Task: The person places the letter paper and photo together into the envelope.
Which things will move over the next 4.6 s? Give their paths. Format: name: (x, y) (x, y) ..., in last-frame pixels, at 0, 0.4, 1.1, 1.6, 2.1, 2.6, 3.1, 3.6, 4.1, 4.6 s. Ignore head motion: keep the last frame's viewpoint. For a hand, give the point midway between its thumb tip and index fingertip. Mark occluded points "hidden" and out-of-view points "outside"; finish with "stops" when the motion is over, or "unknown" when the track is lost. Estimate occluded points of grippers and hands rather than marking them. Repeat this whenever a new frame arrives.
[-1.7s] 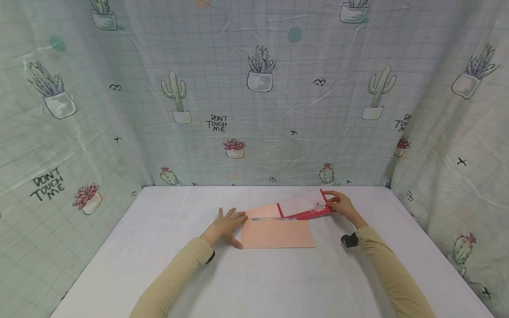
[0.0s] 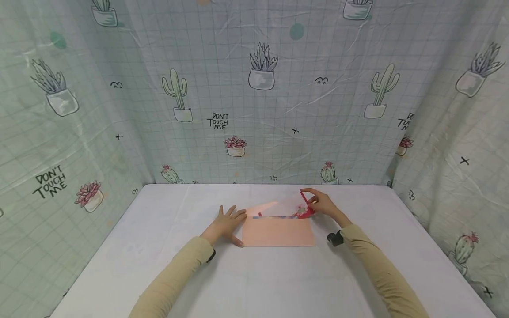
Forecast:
red-bordered letter paper with photo: (285, 206) (281, 207) (277, 208) (275, 209) (273, 210) (275, 212) (277, 212) (277, 213) (275, 217) hidden
right hand: (304, 198) (300, 199) (296, 200) (292, 199) (293, 202) (295, 205) (295, 208) (295, 210) (294, 214) (294, 216)

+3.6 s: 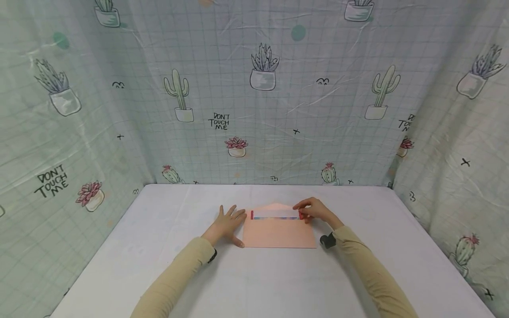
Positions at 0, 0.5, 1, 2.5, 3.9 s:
right hand: (295, 211) (294, 215) (295, 217) (300, 218) (304, 220)

